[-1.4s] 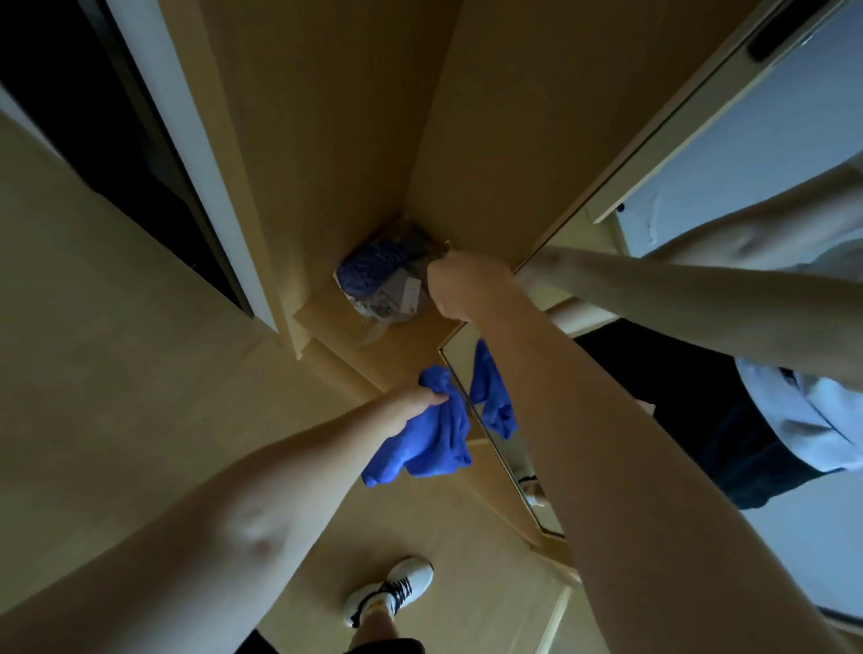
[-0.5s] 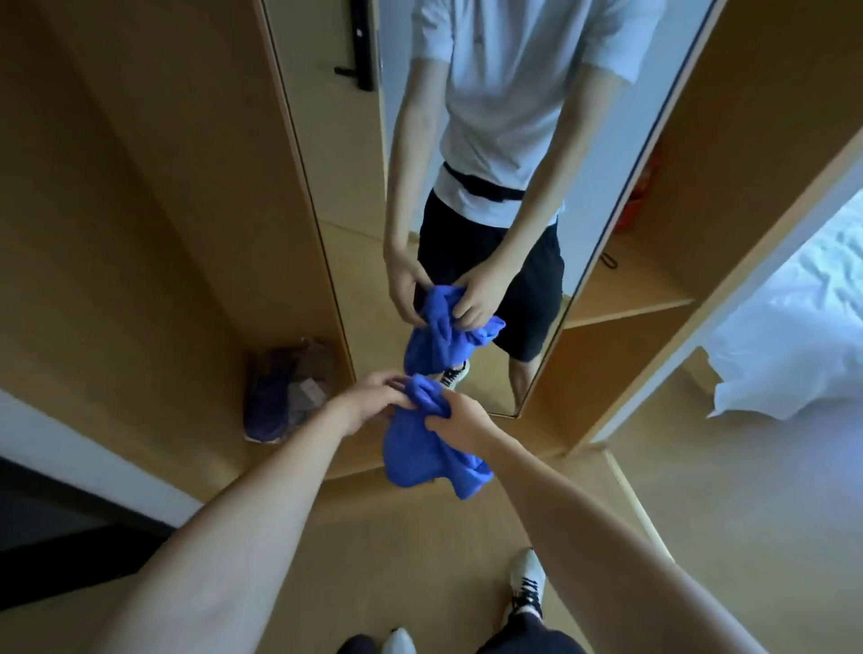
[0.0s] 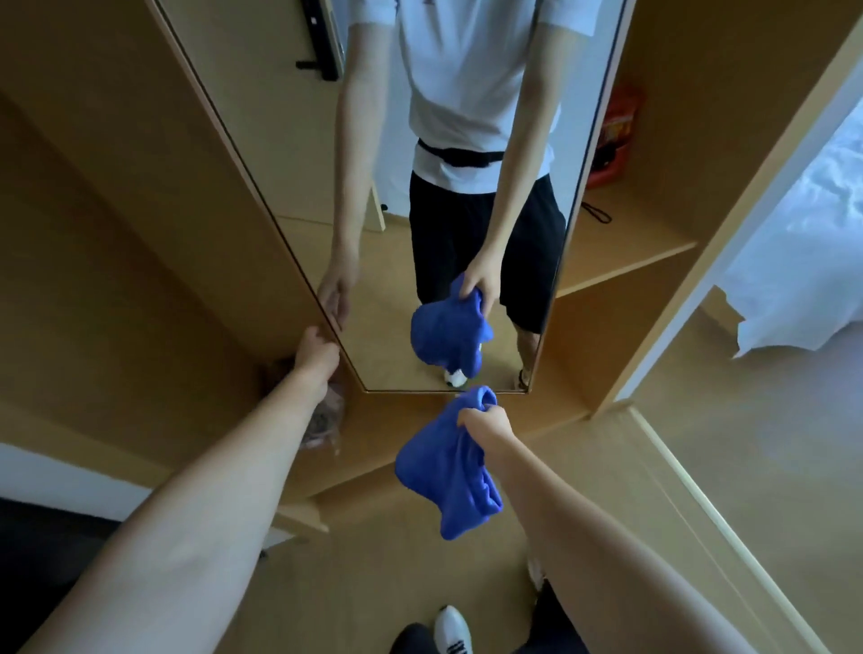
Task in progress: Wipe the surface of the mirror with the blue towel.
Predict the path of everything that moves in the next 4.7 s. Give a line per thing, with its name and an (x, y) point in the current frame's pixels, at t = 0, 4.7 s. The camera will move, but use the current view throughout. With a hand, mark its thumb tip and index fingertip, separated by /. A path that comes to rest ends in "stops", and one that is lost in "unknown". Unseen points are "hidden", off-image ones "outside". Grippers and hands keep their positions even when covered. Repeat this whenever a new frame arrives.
blue towel: (450, 467) (531, 359)
full-length framed mirror: (418, 169) (393, 240)
left hand: (332, 345)/(334, 330) (354, 398)/(336, 405)
right hand: (463, 421)/(467, 418) (520, 343)/(522, 338)

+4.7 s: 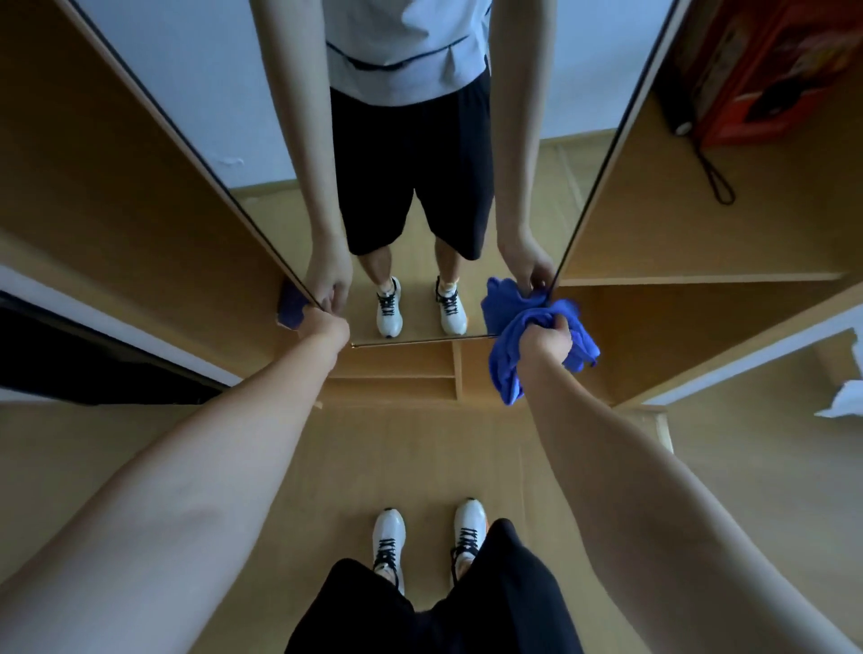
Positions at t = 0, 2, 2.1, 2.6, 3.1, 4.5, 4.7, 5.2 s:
blue towel: (537, 344) (525, 334) (533, 330) (602, 291) (559, 309) (558, 353) (528, 359) (528, 338)
full-length framed mirror: (405, 148) (409, 108) (408, 98) (411, 86) (416, 82) outside outside outside
left hand: (330, 316)/(314, 316) (325, 307)/(316, 295) (324, 307)/(316, 292) (323, 313)/(311, 292) (304, 288)/(297, 261) (284, 176)/(285, 151) (278, 166)/(269, 143) (244, 135)/(240, 84)
right hand: (530, 322)/(539, 316) (589, 296)/(576, 297) (603, 280)/(588, 281) (571, 273)/(571, 249) (593, 268)/(590, 245) (612, 270)/(605, 240) (604, 274)/(590, 251) (614, 256)/(624, 225)

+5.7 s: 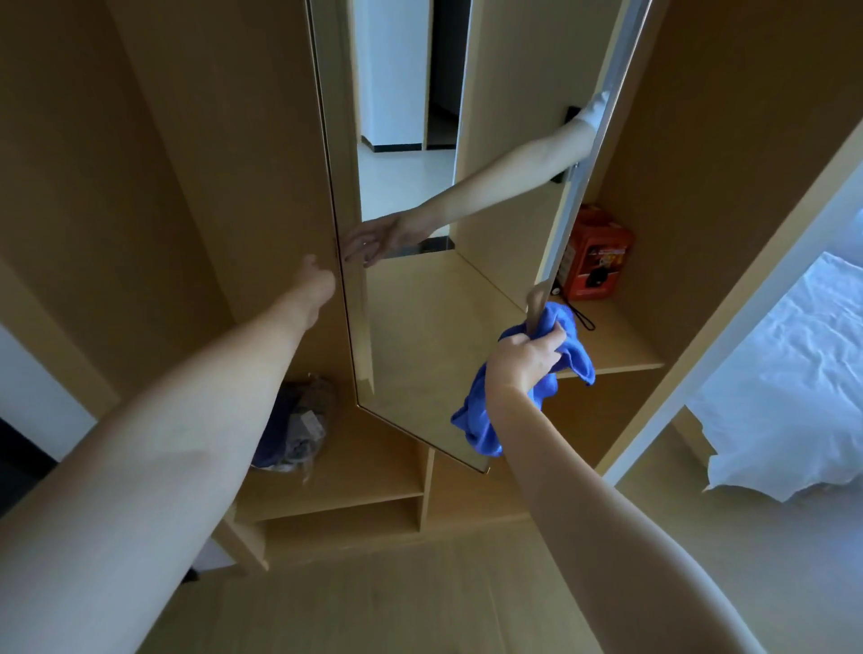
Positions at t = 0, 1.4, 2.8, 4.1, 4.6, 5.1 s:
blue towel: (519, 384) (514, 349) (527, 341) (574, 214) (586, 169) (580, 171)
full-length framed mirror: (456, 222) (447, 198) (443, 179) (444, 151) (443, 165) (444, 166)
left hand: (327, 281)/(313, 257) (338, 264)/(330, 260) (331, 263)/(302, 240) (311, 110)/(270, 87) (290, 52)/(266, 26) (267, 16)/outside
right hand: (529, 340)/(549, 325) (551, 290)/(566, 266) (546, 279)/(555, 264) (608, 100)/(610, 81) (626, 27)/(624, 21) (624, 15)/(621, 21)

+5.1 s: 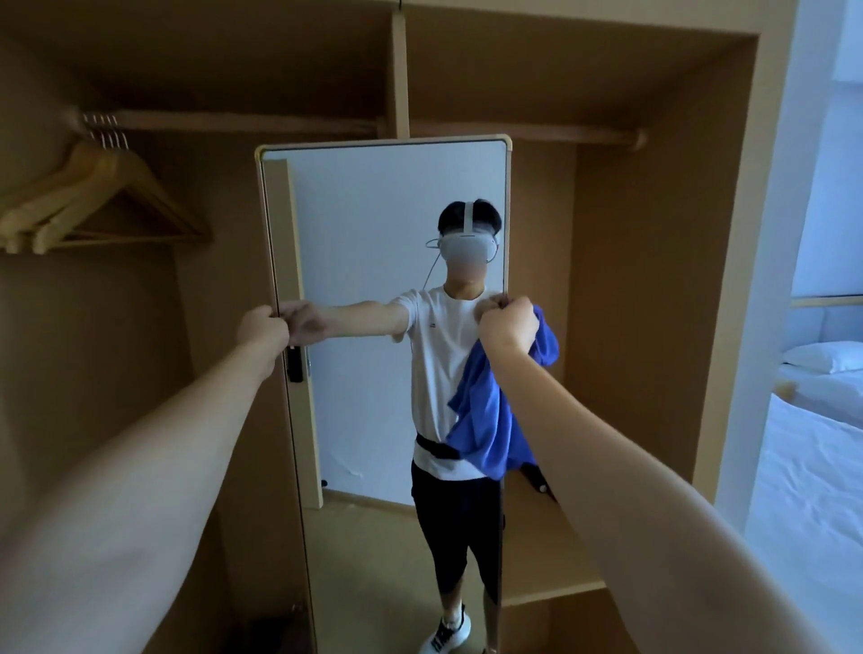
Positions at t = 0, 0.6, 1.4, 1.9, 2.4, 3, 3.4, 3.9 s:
blue towel: (496, 402) (503, 346) (496, 323) (499, 293) (503, 263) (511, 233) (507, 207) (476, 214)
full-length framed mirror: (394, 405) (395, 396) (394, 380) (395, 374) (393, 361) (391, 344) (391, 337) (390, 335)
left hand: (274, 326)/(275, 314) (268, 275)/(264, 263) (247, 234)/(266, 251) (251, 187)/(262, 202) (243, 143)/(252, 164) (273, 130)/(279, 137) (275, 137)/(280, 141) (280, 140)/(282, 135)
right hand: (498, 309)/(500, 310) (504, 260)/(503, 255) (509, 242)/(509, 229) unknown

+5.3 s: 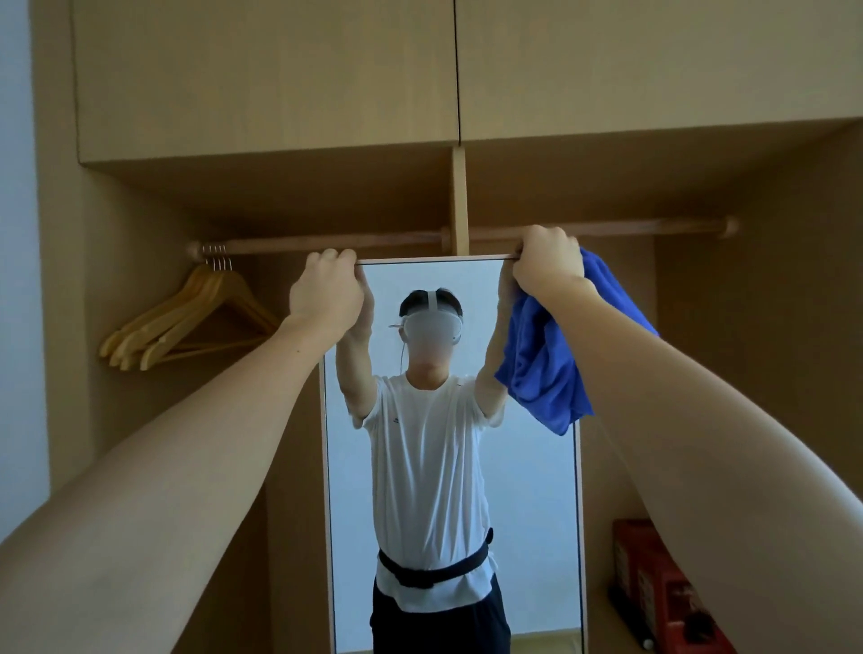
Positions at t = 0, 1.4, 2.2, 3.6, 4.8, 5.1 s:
blue towel: (556, 345) (551, 356) (564, 425) (575, 416) (501, 327) (457, 326)
full-length framed mirror: (452, 461) (456, 465) (452, 472) (452, 483) (456, 473) (447, 464)
left hand: (345, 272)/(348, 251) (355, 284)/(367, 247) (371, 287)/(371, 261) (390, 297)/(391, 249) (349, 272)/(358, 260) (331, 280)/(345, 252)
right hand: (535, 256)/(527, 260) (551, 268)/(553, 250) (562, 326)/(571, 315) (573, 319)/(576, 307) (457, 267)/(438, 244) (402, 256)/(393, 245)

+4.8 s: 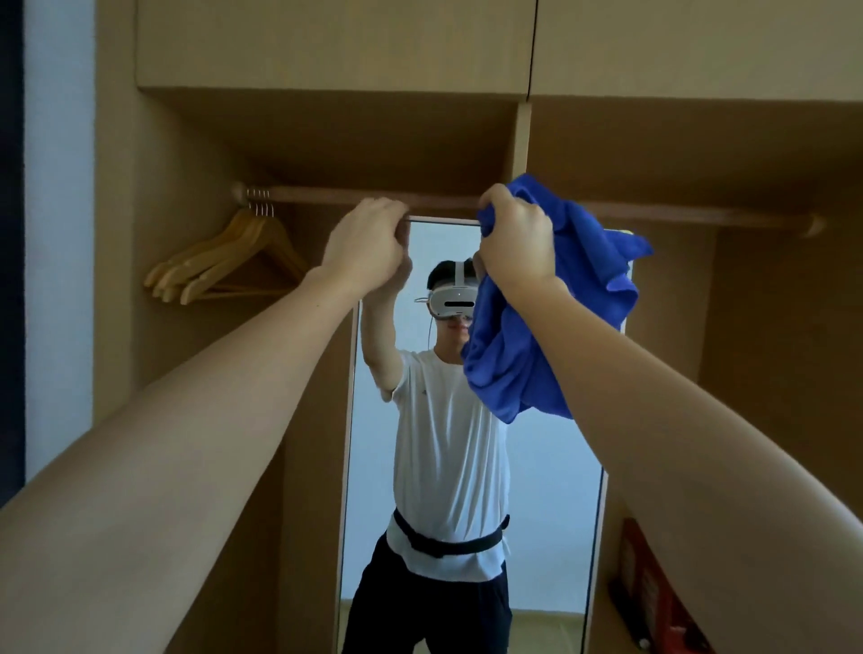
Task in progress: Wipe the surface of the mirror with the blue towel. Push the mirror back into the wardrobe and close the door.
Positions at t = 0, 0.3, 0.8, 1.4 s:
blue towel: (546, 303) (500, 297) (430, 295) (366, 350)
full-length framed mirror: (481, 445) (473, 435) (450, 445) (435, 471)
left hand: (395, 226)/(405, 215) (375, 234)/(392, 206) (337, 249)/(363, 240) (254, 332)/(286, 315)
right hand: (508, 234)/(491, 207) (451, 216)/(443, 203) (379, 211)/(370, 205) (314, 288)/(292, 288)

